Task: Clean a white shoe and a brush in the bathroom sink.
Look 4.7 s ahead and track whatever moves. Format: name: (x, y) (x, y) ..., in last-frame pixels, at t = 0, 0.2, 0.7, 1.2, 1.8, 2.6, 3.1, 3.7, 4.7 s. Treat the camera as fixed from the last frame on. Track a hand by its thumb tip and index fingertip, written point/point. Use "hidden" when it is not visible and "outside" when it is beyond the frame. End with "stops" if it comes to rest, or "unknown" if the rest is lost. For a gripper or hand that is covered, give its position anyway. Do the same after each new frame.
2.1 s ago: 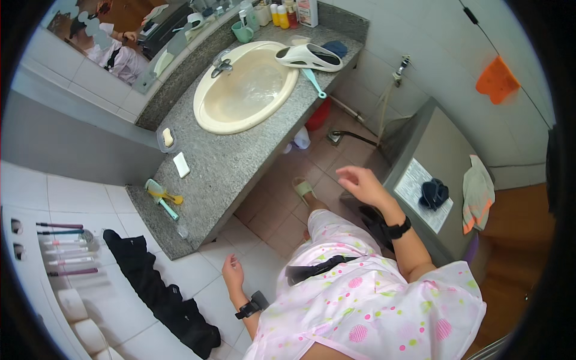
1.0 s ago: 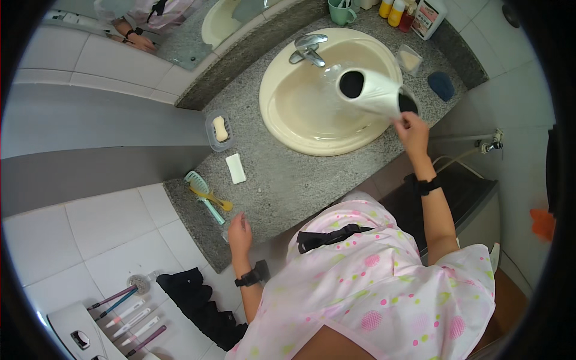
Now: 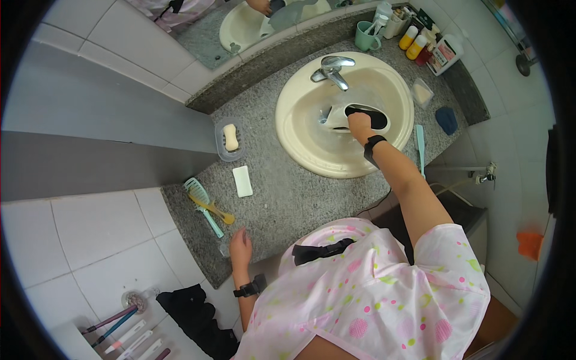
white slipper with black insole: (353, 117) (354, 117) (357, 117) (366, 116) (340, 131) (368, 98) (338, 114) (306, 168) (308, 172)
light blue scrub brush: (420, 149) (420, 149) (420, 149) (420, 149) (420, 149) (420, 149) (420, 149) (420, 149) (412, 137)
white rectangular soap bar: (243, 181) (243, 181) (243, 181) (243, 181) (243, 181) (243, 181) (243, 181) (243, 175) (237, 232)
left hand: (246, 236)/(243, 226) (245, 244)/(243, 235) (246, 256)/(243, 247) (248, 259)/(244, 251) (243, 247)/(240, 239) (252, 252)/(249, 244) (254, 238)/(246, 225) (257, 182)/(236, 170) (228, 226)/(237, 223)
right hand: (354, 121)/(353, 122) (354, 122)/(353, 124) (357, 120)/(357, 121) (358, 121)/(357, 122) (358, 141)/(359, 135) (369, 123)/(368, 118) (348, 143)/(357, 145) (315, 193)/(315, 182) (416, 148)/(421, 136)

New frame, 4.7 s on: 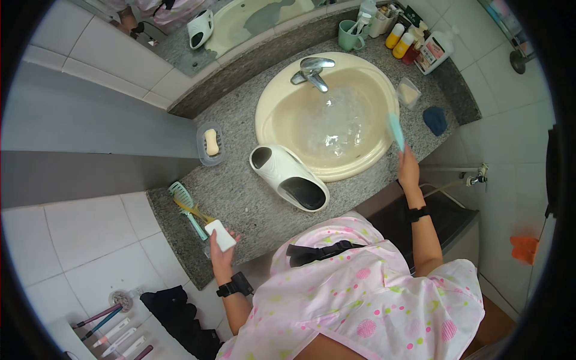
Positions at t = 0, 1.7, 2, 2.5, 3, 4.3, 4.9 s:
light blue scrub brush: (399, 139) (338, 152) (332, 157) (321, 147) (327, 149) (343, 128) (333, 159)
white rectangular soap bar: (220, 235) (301, 145) (304, 144) (306, 145) (300, 143) (304, 150) (306, 148)
left hand: (212, 229)/(221, 226) (286, 130)/(302, 127) (290, 130)/(306, 128) (292, 130)/(309, 129) (286, 131)/(302, 126) (289, 138)/(303, 134) (293, 135)/(307, 133)
right hand: (403, 151)/(408, 139) (358, 163)/(348, 147) (351, 171)/(339, 155) (341, 166)/(329, 146) (348, 161)/(336, 145) (352, 135)/(346, 126) (347, 170)/(337, 156)

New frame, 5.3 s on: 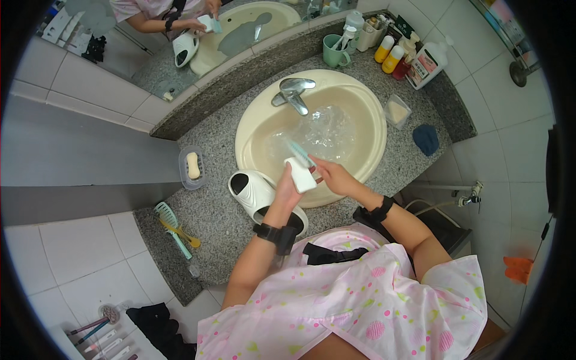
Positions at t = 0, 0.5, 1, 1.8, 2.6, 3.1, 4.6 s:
light blue scrub brush: (305, 159) (333, 152) (315, 188) (311, 167) (339, 159) (333, 146) (376, 193)
white rectangular soap bar: (301, 175) (289, 174) (288, 170) (297, 169) hidden hidden hidden
left hand: (285, 159)/(300, 155) (271, 159)/(288, 156) (274, 158)/(290, 155) (280, 160)/(292, 154) (246, 184)/(242, 173) (273, 186)/(263, 168) (296, 155)/(293, 143)
right hand: (317, 169)/(310, 155) (338, 154)/(333, 146) (329, 192)/(318, 179) (322, 171)/(311, 165) (349, 169)/(343, 157) (344, 155)/(338, 144) (381, 204)/(379, 190)

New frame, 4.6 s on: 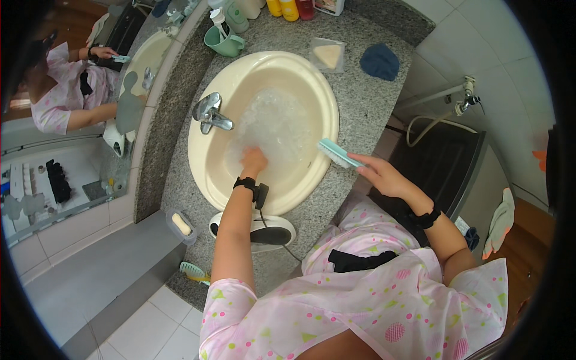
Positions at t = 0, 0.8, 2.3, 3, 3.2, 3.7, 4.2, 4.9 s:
light blue scrub brush: (349, 159) (352, 162) (271, 179) (292, 176) (294, 174) (292, 159) (282, 153) (266, 214)
white rectangular soap bar: hidden hidden (268, 185) (285, 184) (288, 181) (286, 178) (239, 210) (246, 201)
left hand: (263, 154)/(255, 144) (278, 156)/(275, 145) (264, 187)/(256, 171) (281, 188)/(274, 174) (283, 185)/(276, 170) (275, 189)/(275, 165) (252, 213)/(233, 191) (227, 195)/(239, 183)
right hand: (361, 169)/(351, 154) (363, 171)/(353, 157) (284, 176)/(278, 176) (303, 176)/(295, 177) (305, 176)/(297, 176) (309, 159)/(299, 156) (294, 151)/(285, 148) (294, 216)/(273, 208)

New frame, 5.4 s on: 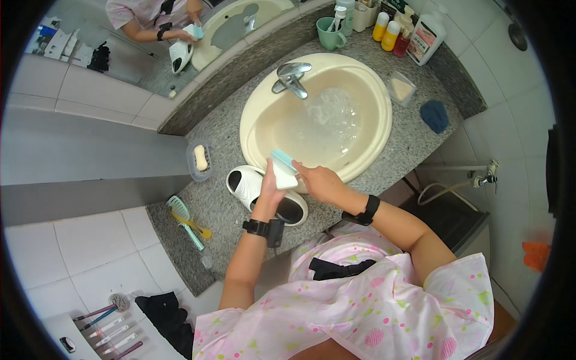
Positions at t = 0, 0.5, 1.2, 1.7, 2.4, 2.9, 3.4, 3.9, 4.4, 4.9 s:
white slipper with black insole: (265, 195) (265, 195) (265, 195) (265, 195) (260, 201) (255, 200) (251, 201) stops
light blue scrub brush: (290, 165) (287, 171) (343, 160) (325, 144) (315, 138) (318, 145) (315, 143) (273, 194) (270, 194) (264, 193)
white rectangular soap bar: (284, 174) (278, 176) (199, 178) (197, 161) stops
left hand: (266, 155)/(284, 152) (261, 157)/(280, 154) (204, 174)/(203, 168) (219, 198)/(216, 193) (244, 203)/(240, 185) (241, 202)/(241, 196) (236, 202)/(234, 196) (267, 218)/(253, 206) (267, 218)/(258, 204) (267, 217)/(257, 204)
right hand: (304, 175)/(294, 158) (300, 185)/(293, 172) (354, 170)/(348, 156) (331, 151)/(326, 138) (320, 148)/(317, 138) (326, 146)/(315, 142) (323, 152)/(320, 136) (294, 205)/(277, 194) (290, 208)/(275, 192) (285, 207)/(270, 191)

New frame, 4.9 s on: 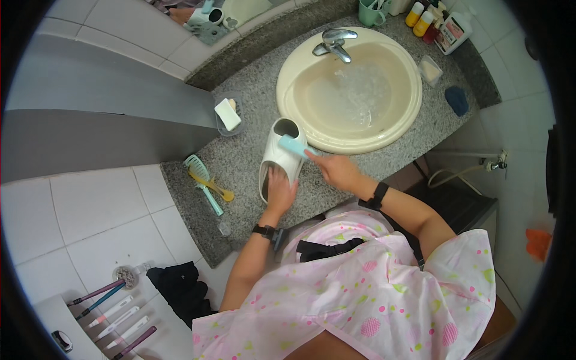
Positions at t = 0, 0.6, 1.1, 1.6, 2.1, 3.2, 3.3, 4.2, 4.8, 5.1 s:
light blue scrub brush: (301, 150) (291, 154) (283, 154) (281, 158) (286, 157) (289, 151) (293, 143) (294, 162) (309, 158) (314, 151)
right hand: (323, 166)/(308, 148) (314, 160)/(301, 149) (306, 161)/(291, 149) (301, 157)/(287, 147) (307, 158)/(295, 147) (306, 159)/(295, 148) (307, 156)/(296, 144) (316, 170)/(304, 157) (328, 167)/(317, 152) (328, 171)/(315, 156)

